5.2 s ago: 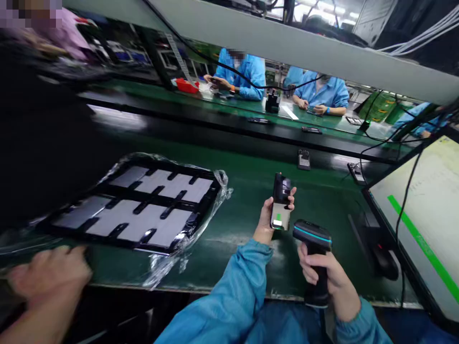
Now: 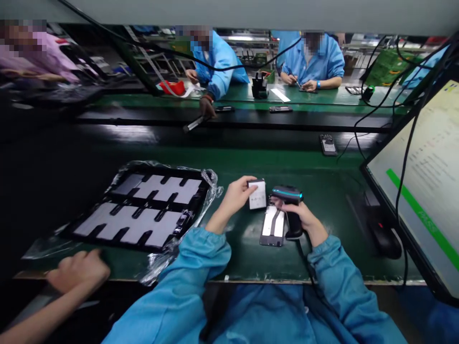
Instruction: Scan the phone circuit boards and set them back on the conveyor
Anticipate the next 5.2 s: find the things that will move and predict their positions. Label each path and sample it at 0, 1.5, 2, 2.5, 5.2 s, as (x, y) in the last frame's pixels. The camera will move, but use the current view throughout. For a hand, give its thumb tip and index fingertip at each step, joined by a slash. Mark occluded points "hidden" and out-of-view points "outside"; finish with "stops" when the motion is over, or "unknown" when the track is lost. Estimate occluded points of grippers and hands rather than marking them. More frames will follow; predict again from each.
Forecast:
black barcode scanner: (288, 203) hidden hidden outside hidden
left hand: (259, 189)/(258, 183) (257, 219)/(260, 211) outside outside outside

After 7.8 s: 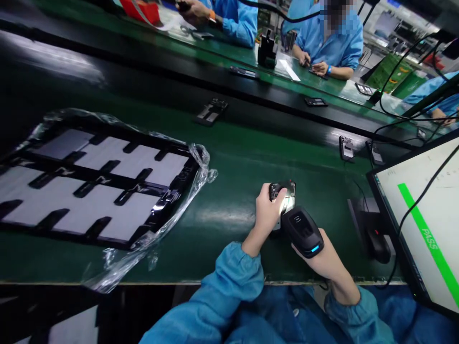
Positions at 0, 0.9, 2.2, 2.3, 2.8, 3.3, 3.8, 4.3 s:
black barcode scanner: (302, 232) (319, 238) (321, 199) (321, 199) (321, 198) stops
black phone with exposed circuit board: (282, 204) (285, 210) (279, 217) (279, 216) stops
right hand: (293, 246)/(297, 243) (302, 252)/(306, 256) (314, 208)/(309, 203) (315, 208)/(309, 204) (317, 207)/(309, 204) (321, 204)/(315, 201) stops

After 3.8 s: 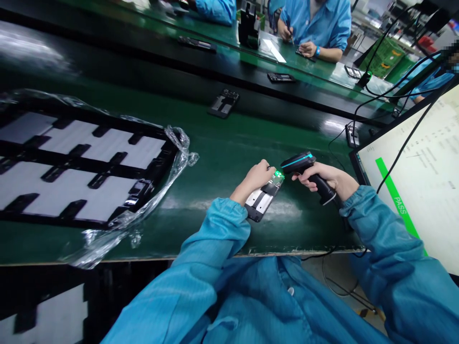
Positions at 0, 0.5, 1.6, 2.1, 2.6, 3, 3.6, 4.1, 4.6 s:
left hand: (272, 169)/(269, 171) (273, 169)/(270, 172) (275, 171)/(270, 176) (275, 169)/(270, 175) (277, 171)/(274, 175) (278, 171)/(275, 174) (277, 171)/(274, 173) (276, 170)/(274, 170) (282, 192)/(276, 175)
right hand: (302, 180)/(296, 178) (301, 183)/(294, 180) (305, 191)/(299, 184) (301, 191)/(295, 185) (297, 185)/(293, 181) (302, 181)/(296, 180) (308, 180)/(300, 180) (307, 184)/(300, 181) (296, 182)/(300, 182)

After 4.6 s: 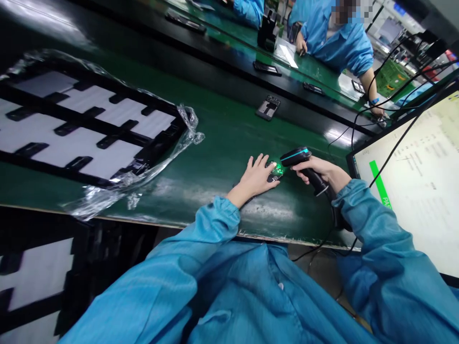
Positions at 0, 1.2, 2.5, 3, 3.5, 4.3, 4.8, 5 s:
black barcode scanner: (302, 163) (302, 171) (301, 179) (302, 177) (289, 160) (280, 155) (305, 189) (306, 207)
black phone with exposed circuit board: (264, 176) (256, 176) (256, 176) (256, 176) (260, 185) (259, 185) (258, 190) (262, 187)
left hand: (278, 182)/(275, 166) (272, 183)/(275, 166) (272, 183)/(275, 166) (273, 182)/(276, 166) (282, 185)/(275, 168) (282, 183)/(275, 165) (272, 194)/(287, 172) (279, 182)/(287, 172)
right hand: (294, 170)/(297, 171) (293, 178)/(297, 179) (294, 188)/(293, 183) (296, 185)/(293, 180) (280, 171)/(284, 172) (271, 168)/(279, 169) (297, 190)/(292, 187) (299, 208)/(292, 204)

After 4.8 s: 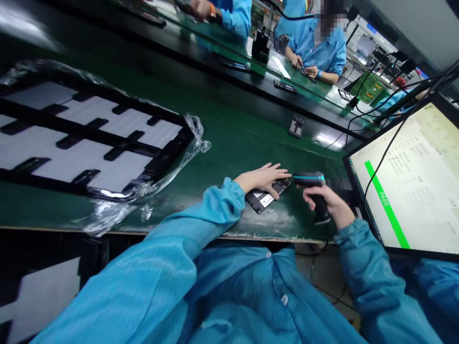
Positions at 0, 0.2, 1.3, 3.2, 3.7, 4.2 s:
black barcode scanner: (313, 189) (314, 206) (302, 199) (294, 171) (293, 173) (298, 167)
black phone with exposed circuit board: (267, 193) (270, 190) (282, 189) (277, 193) stops
flat silver phone battery: hidden hidden hidden hidden (280, 141) (295, 178)
left hand: (279, 196)/(291, 175) (286, 185)/(292, 175) (282, 184)/(280, 174) unknown
right hand: (306, 191)/(300, 188) (308, 207)/(300, 204) (297, 197)/(293, 192) (291, 176)/(286, 171) (288, 180)/(286, 178) (293, 169)/(287, 163)

